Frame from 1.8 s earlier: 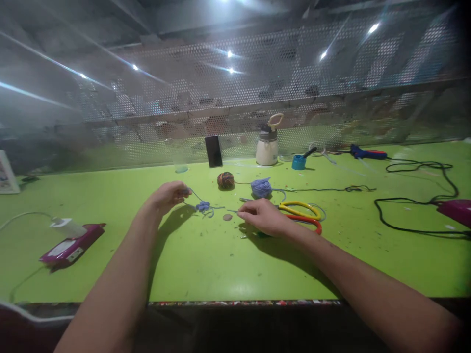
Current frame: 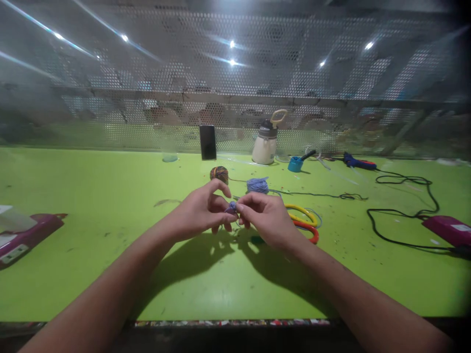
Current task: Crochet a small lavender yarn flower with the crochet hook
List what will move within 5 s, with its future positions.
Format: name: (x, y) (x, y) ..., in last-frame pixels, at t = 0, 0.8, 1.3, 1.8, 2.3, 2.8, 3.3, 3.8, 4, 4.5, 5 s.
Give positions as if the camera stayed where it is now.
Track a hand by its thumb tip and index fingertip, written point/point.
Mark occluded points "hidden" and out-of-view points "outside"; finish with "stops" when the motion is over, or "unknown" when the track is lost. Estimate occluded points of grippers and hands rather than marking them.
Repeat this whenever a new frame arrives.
small lavender crocheted piece: (233, 206) (229, 205) (230, 205) (232, 210) (229, 215) (230, 211) (230, 206) (232, 198) (232, 198) (231, 199) (215, 184)
left hand: (238, 217)/(231, 202) (227, 209)/(224, 208) (232, 208)/(230, 211) (230, 211)/(231, 212) (224, 201)/(229, 220) (232, 202)/(228, 215) (233, 204)/(231, 210) (224, 188)/(228, 200) (224, 205)/(230, 199) (228, 197)/(234, 197) (212, 183)/(217, 182)
right hand: (235, 206)/(237, 213) (239, 208)/(236, 215) (237, 209)/(237, 214) (234, 212)/(236, 213) (234, 217)/(238, 219) (236, 209)/(241, 215) (235, 217)/(239, 218) (233, 211)/(240, 217) (234, 217)/(239, 223) (248, 202)/(247, 197) (260, 241)/(256, 246)

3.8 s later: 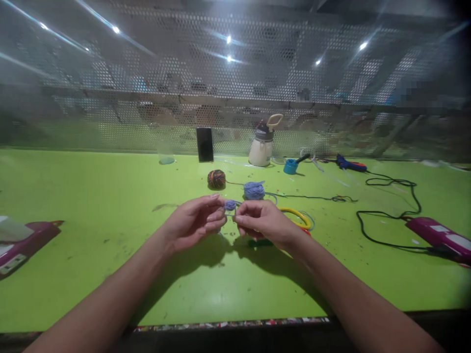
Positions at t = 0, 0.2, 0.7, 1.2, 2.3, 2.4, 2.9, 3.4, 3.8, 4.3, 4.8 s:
small lavender crocheted piece: (230, 205) (230, 204) (229, 203) (213, 189) (183, 209) (180, 211) (210, 221) (214, 228) (215, 228) hidden hidden
lavender crocheted flower: hidden hidden (183, 205) hidden (187, 207) (190, 203) (214, 205) (217, 208) (214, 209) (210, 216) (209, 216)
green-handled crochet hook: (260, 243) (260, 243) (260, 243) (248, 244) (197, 194) (205, 193) (244, 213) (243, 213) (254, 225) (251, 227) (250, 215)
left hand: (222, 196)/(226, 208) (222, 212)/(228, 206) (226, 202)/(231, 201) (210, 189)/(215, 187) (182, 194)/(187, 193) (187, 193)/(193, 192) (219, 206)/(219, 206) (222, 205)/(221, 212) (221, 213)/(222, 214) (223, 216)/(223, 223) (225, 216)/(227, 224)
right hand: (231, 218)/(238, 222) (232, 223)/(237, 229) (245, 207)/(244, 201) (256, 244)/(252, 249) (189, 203)/(191, 200) (194, 200)/(196, 200) (232, 196)/(231, 206) (246, 214)/(234, 216) (242, 225)/(233, 224) (244, 229)/(231, 229) (245, 219)/(239, 222)

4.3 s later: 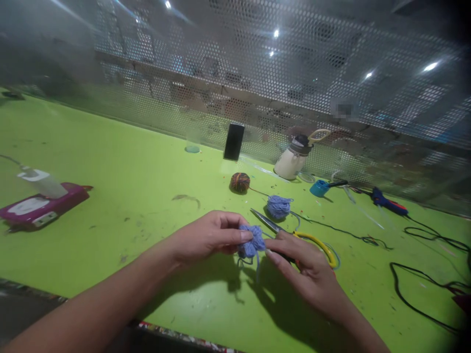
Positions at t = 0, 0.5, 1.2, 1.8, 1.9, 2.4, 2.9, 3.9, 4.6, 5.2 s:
lavender crocheted flower: (252, 240) (250, 239) (262, 241) (257, 234) (257, 232) (255, 229) (255, 233) (259, 254) (261, 258) (261, 248)
green-handled crochet hook: (283, 256) (282, 240) (281, 243) (293, 253) (290, 252) (283, 255) (289, 248) (290, 266) (291, 268) (293, 260)
left hand: (257, 236)/(252, 242) (259, 237)/(256, 244) (264, 253)/(268, 245) (262, 242)/(259, 239) (261, 241)/(257, 238) (259, 238)/(255, 238) (254, 239)/(258, 235) (260, 254)/(261, 257) (265, 262)/(263, 263) (264, 251)/(264, 254)
right hand: (271, 254)/(257, 248) (274, 242)/(264, 241) (263, 249)/(265, 256) (286, 254)/(273, 242) (283, 256)/(271, 244) (276, 255)/(264, 245) (283, 246)/(272, 242) (279, 265)/(268, 267) (281, 269)/(271, 271) (275, 258)/(266, 256)

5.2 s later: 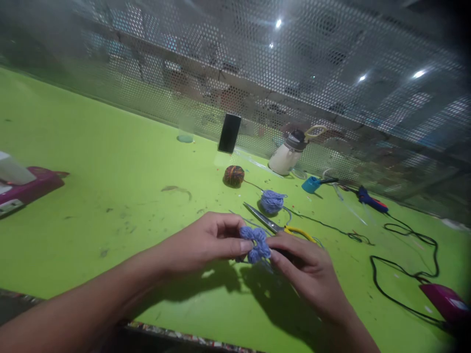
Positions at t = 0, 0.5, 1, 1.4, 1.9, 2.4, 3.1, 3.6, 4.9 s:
green-handled crochet hook: (286, 255) (285, 256) (282, 257) (282, 256) (282, 258) (281, 256) (283, 262) (279, 254) (250, 240)
left hand: (257, 246)/(256, 249) (259, 245)/(259, 251) (256, 243)/(254, 251) (255, 245)/(251, 253) (254, 243)/(246, 251) (255, 246)/(253, 253) (252, 255)/(248, 262) (259, 255)/(249, 256) (234, 223)/(245, 188)
right hand: (267, 253)/(259, 250) (265, 253)/(255, 252) (263, 255)/(254, 257) (265, 256)/(258, 256) (264, 256)/(255, 254) (262, 255)/(253, 251) (263, 259)/(252, 256) (262, 254)/(254, 254) (250, 253)/(243, 242)

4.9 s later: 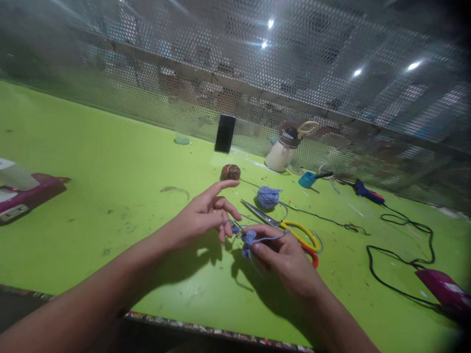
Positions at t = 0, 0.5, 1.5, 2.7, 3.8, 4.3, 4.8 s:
lavender crocheted flower: (249, 242) (246, 244) (249, 244) (255, 237) (243, 237) (239, 233) (242, 231)
green-handled crochet hook: (246, 233) (243, 234) (244, 233) (272, 241) (277, 246) stops
left hand: (230, 218)/(240, 184) (228, 224)/(243, 186) (239, 228)/(228, 213) (253, 244)/(256, 237) (240, 229)/(246, 239) (238, 224)/(243, 235) (233, 236)/(244, 239)
right hand: (246, 245)/(240, 236) (243, 245)/(239, 240) (253, 246)/(242, 239) (261, 244)/(253, 226) (272, 248)/(262, 240) (274, 250)/(263, 241) (268, 252)/(261, 247)

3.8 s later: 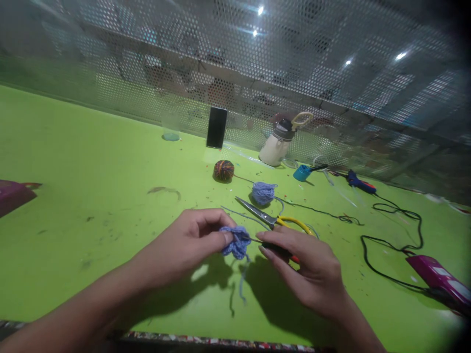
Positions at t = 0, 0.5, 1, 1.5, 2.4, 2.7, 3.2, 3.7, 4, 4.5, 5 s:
lavender crocheted flower: (236, 241) (232, 237) (235, 235) (243, 231) (230, 226) (233, 229) (239, 231) stops
green-handled crochet hook: (274, 248) (272, 248) (272, 252) (278, 257) (281, 237) (274, 244) (280, 242) (290, 257) (286, 268) (291, 239) (281, 236)
left hand: (233, 233)/(240, 243) (231, 227)/(237, 239) (226, 241)/(238, 244) (222, 242)/(242, 239) (224, 228)/(228, 236) (227, 233)/(232, 237) (230, 236)/(236, 240) (232, 238)/(236, 247) stops
right hand: (268, 250)/(258, 243) (271, 252)/(258, 243) (264, 255)/(257, 250) (273, 259)/(264, 259) (273, 242)/(267, 236) (249, 242)/(248, 240) (250, 241)/(253, 250) (250, 258)/(254, 266) (255, 254)/(260, 270) (253, 247)/(251, 238) (255, 234)/(250, 241)

